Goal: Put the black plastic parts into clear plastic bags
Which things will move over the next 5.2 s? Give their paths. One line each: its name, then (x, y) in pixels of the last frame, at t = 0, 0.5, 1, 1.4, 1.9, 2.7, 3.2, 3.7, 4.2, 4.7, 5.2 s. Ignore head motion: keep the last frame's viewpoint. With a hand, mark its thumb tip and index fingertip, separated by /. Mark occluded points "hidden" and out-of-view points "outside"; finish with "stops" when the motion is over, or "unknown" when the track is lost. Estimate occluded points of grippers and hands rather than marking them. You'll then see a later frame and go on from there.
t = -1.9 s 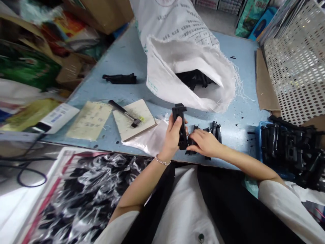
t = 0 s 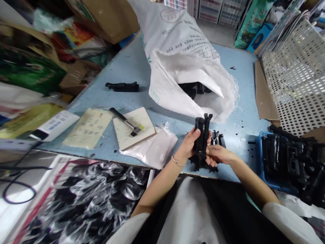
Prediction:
black plastic part bundle: (202, 140) (192, 142) (182, 150) (186, 180) (185, 145) (165, 136) (179, 144) (167, 152) (169, 152) (88, 233) hidden
black plastic part bundle: hidden hidden hidden hidden (190, 150) (190, 150) (190, 150) (190, 150) (190, 150) (190, 150) (185, 138)
clear plastic bag: hidden hidden hidden hidden (162, 146) (152, 154) (158, 147) (160, 146) (166, 148) (91, 230) hidden
left hand: (199, 128)/(207, 128) (195, 132)/(196, 134) (181, 137)/(185, 142) (195, 159)/(197, 176) (163, 147)/(161, 150) (156, 148)/(150, 147) (152, 148)/(157, 142) (145, 157)/(151, 141) (163, 167)/(171, 153) (109, 218)/(112, 213) unknown
right hand: (208, 147)/(205, 153) (196, 137)/(199, 137) (209, 153)/(208, 146) (204, 172)/(198, 159) (189, 160)/(187, 156) (167, 146)/(168, 148) (178, 155)/(174, 157) (173, 157)/(170, 161) (175, 157)/(173, 161) (197, 140)/(186, 138) (196, 136)/(193, 126)

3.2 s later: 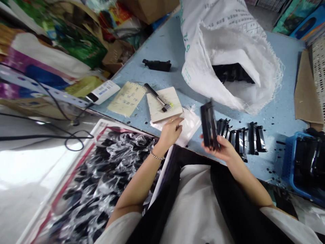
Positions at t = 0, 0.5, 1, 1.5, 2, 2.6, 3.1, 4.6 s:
black plastic part bundle: (209, 125) (194, 133) (197, 133) (125, 183) hidden hidden hidden hidden
black plastic part bundle: (223, 129) (223, 129) (223, 129) (223, 129) (213, 123) (192, 120) (201, 138) hidden
clear plastic bag: (186, 126) (187, 126) (195, 128) (127, 181) hidden hidden hidden hidden
left hand: (180, 126)/(185, 121) (174, 133)/(181, 119) (190, 145)/(202, 132) (140, 177)/(141, 174) unknown
right hand: (209, 136)/(202, 137) (199, 138)/(196, 142) (201, 138)/(198, 142) (223, 127)/(212, 123) (220, 124)/(218, 113) (196, 124)/(193, 129) (208, 137)/(202, 142) (195, 131)/(198, 130)

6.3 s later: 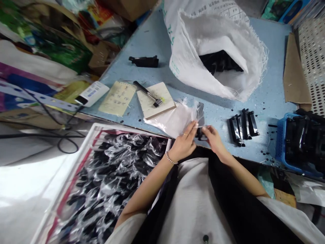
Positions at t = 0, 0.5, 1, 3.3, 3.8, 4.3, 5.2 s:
black plastic part bundle: (236, 130) (237, 129) (219, 125) hidden hidden hidden hidden
black plastic part bundle: (249, 123) (249, 123) (249, 123) (250, 121) (259, 102) (275, 82) (187, 113)
right hand: (202, 128)/(203, 130) (231, 125)/(236, 117) (222, 133)/(215, 134) (247, 130)/(254, 126) (254, 110)/(258, 110) (266, 91)/(275, 91) (195, 127)/(191, 125)

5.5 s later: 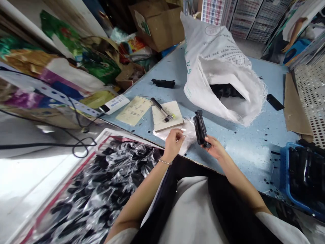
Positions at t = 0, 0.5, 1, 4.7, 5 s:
black plastic part bundle: (201, 129) (214, 150) (205, 137) hidden hidden
clear plastic bag: (187, 134) (196, 132) (203, 133) hidden hidden
black smartphone: (275, 102) (275, 102) (275, 102) (270, 102) (291, 112)
left hand: (183, 137)/(183, 136) (196, 141)/(199, 130) (201, 153)/(212, 139) unknown
right hand: (204, 138)/(202, 138) (224, 154)/(214, 156) (209, 142)/(212, 138) (275, 104)/(279, 106) (294, 109)/(298, 109)

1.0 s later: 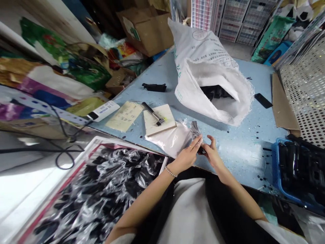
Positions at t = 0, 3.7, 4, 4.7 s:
black smartphone: (263, 100) (260, 100) (280, 108) (277, 107)
right hand: (201, 143)/(204, 138) (264, 102)/(268, 103) (281, 105)/(286, 105) (259, 94)/(254, 89)

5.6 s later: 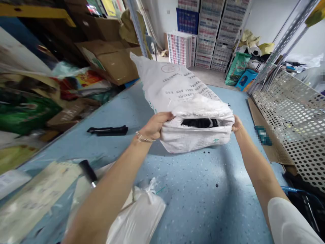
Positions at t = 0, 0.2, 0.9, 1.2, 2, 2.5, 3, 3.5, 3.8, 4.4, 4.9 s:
white woven sack: (185, 105) (179, 106) (183, 112) (178, 106) (180, 112) (183, 116) (183, 126) (190, 136) stops
black plastic part: hidden hidden hidden hidden hidden (207, 143) (205, 145) (220, 169) (205, 222) (197, 239) (193, 243)
left hand: (176, 114)/(176, 116) (171, 131)/(168, 130) (165, 129)/(168, 126) (161, 130)/(159, 134) (169, 155)/(163, 134) (192, 184)/(191, 175) (196, 199)/(194, 191) (199, 227)/(203, 220) (217, 231)/(207, 205) (198, 232)/(197, 209) (190, 230)/(190, 214)
right hand: (221, 112)/(217, 114) (221, 116)/(222, 111) (215, 146)/(217, 137) (213, 127)/(219, 120) unknown

